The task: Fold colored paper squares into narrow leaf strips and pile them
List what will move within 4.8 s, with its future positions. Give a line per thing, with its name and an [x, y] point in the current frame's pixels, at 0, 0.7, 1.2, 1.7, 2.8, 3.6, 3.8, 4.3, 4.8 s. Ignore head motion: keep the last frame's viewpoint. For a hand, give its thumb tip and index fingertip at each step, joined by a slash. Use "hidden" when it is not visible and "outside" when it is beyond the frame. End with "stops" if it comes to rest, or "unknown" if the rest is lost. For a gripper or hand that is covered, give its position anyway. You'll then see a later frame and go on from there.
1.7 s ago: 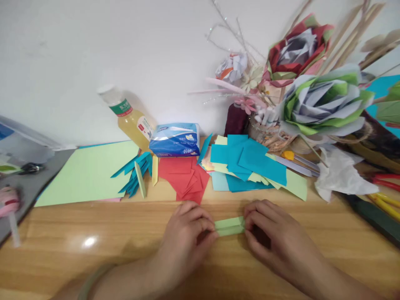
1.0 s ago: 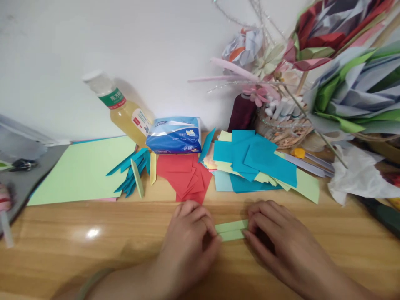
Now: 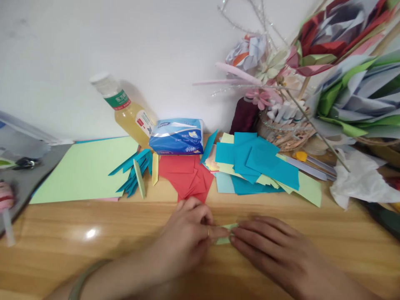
light green folded paper strip: [227, 233] [227, 234] [236, 236] [234, 238] [233, 231] [232, 239] [230, 244] [241, 240] [241, 238]
left hand: [208, 231]/[235, 235] [215, 256]/[222, 248] [212, 258]/[222, 244] [213, 242]/[217, 247] [210, 220]/[213, 224] [225, 228]/[233, 224] [223, 219]/[227, 230] [238, 238]/[228, 224] [229, 243]/[240, 245]
right hand: [256, 251]/[229, 241] [253, 257]/[228, 241] [281, 251]/[253, 237] [255, 246]/[240, 239] [254, 222]/[250, 231] [244, 237]/[230, 228] [241, 249]/[225, 220] [246, 236]/[232, 228] [257, 225]/[251, 237]

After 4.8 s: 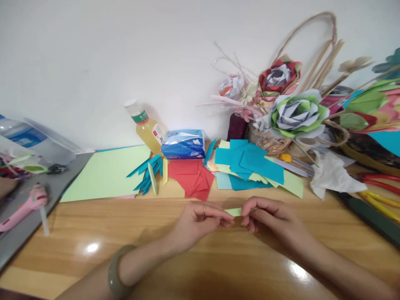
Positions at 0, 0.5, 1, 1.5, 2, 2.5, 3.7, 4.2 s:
light green folded paper strip: [234, 212] [233, 220] [236, 216] [237, 220] [233, 243] [217, 222] [164, 174] [164, 174]
teal paper square: [238, 153] [238, 153] [238, 153] [238, 153] [238, 153] [238, 153] [238, 153] [245, 169]
teal paper square: [261, 164] [261, 164] [261, 164] [261, 164] [261, 164] [261, 164] [261, 164] [266, 176]
left hand: [225, 218]/[234, 221] [236, 220]/[231, 224] [223, 212]/[219, 213] [235, 227]/[232, 231] [224, 252]/[222, 273] [195, 230]/[198, 248] [238, 213]/[248, 197] [238, 181]/[247, 174]
right hand: [247, 208]/[244, 217] [241, 221]/[230, 215] [249, 212]/[254, 231] [243, 222]/[246, 237] [246, 255]/[256, 270] [273, 214]/[269, 227] [271, 185]/[264, 182] [262, 183]/[258, 167]

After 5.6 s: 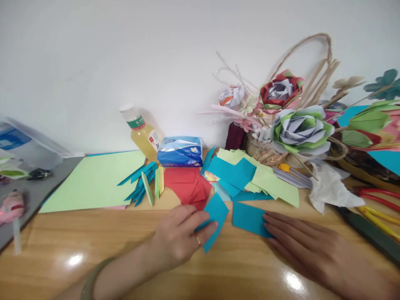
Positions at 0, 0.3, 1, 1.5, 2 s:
teal paper square: [212, 221] [222, 239] [229, 234] [227, 225] [226, 218]
teal paper square: [252, 219] [278, 206] stops
left hand: [210, 226]/[216, 224] [222, 240]/[216, 231] [215, 245]/[220, 251] [206, 234]/[209, 232] [209, 230]/[215, 235]

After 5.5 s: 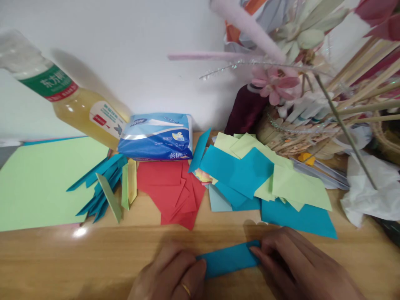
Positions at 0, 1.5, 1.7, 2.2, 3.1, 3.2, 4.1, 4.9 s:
teal paper square: [229, 259] [227, 257] [229, 260] [225, 254] [229, 285] outside [237, 288] [239, 275]
left hand: [196, 267]/[204, 265] outside/[206, 280] outside/[205, 278] outside/[202, 270] [216, 285]/[224, 270] outside/[231, 296] outside/[236, 292] [220, 295]/[230, 289]
right hand: [261, 246]/[264, 259] outside/[259, 259] outside/[235, 292] outside/[245, 267] [281, 272]/[252, 249] [285, 286]/[252, 270] outside/[225, 285] outside/[238, 287]

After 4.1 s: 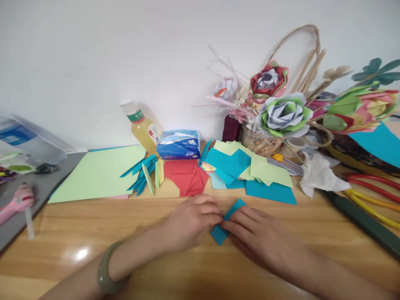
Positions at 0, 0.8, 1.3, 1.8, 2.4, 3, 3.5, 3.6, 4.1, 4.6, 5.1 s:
teal paper square: [227, 222] [229, 217] [226, 214] [226, 215] [224, 212] [224, 210] [225, 210] [225, 211] [228, 211] [227, 210] [234, 209]
left hand: [220, 221]/[227, 225] [218, 230]/[224, 227] [205, 214]/[210, 212] [205, 213]/[207, 215] [202, 222]/[206, 223] [210, 223]/[204, 234] [209, 222]/[207, 233] [209, 224]/[208, 233] [208, 225]/[211, 229] [204, 227]/[208, 230] [213, 226]/[211, 215]
right hand: [232, 231]/[221, 226] [236, 224]/[229, 224] [232, 223]/[226, 223] [221, 227]/[219, 229] [222, 220]/[223, 228] [222, 218]/[224, 228] [221, 218]/[223, 225] [224, 219]/[221, 221] [247, 239]/[222, 231] [248, 236]/[228, 231] [234, 257]/[211, 254]

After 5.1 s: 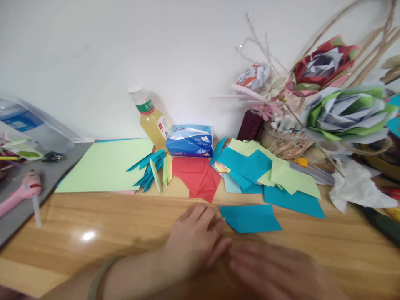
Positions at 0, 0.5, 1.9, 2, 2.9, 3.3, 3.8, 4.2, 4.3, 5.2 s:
teal paper square: [251, 218] [244, 254] [245, 258] [245, 259] [244, 260] [244, 260] [245, 260] [235, 252] [235, 226] [233, 221]
left hand: [226, 235]/[224, 221] [225, 227]/[223, 217] [228, 229]/[224, 219] [227, 228]/[223, 219] [226, 226]/[226, 219] [226, 227]/[227, 221] [225, 227]/[227, 221] [222, 219]/[229, 215] [229, 241]/[232, 234] [225, 264]/[226, 253]
right hand: [255, 278]/[226, 271] [250, 244]/[261, 262] [249, 237]/[235, 233] [248, 236]/[234, 233] [249, 238]/[234, 232] [248, 238]/[233, 231] [256, 240]/[240, 234] [255, 257]/[246, 270] [248, 246]/[238, 251] [243, 235]/[241, 245]

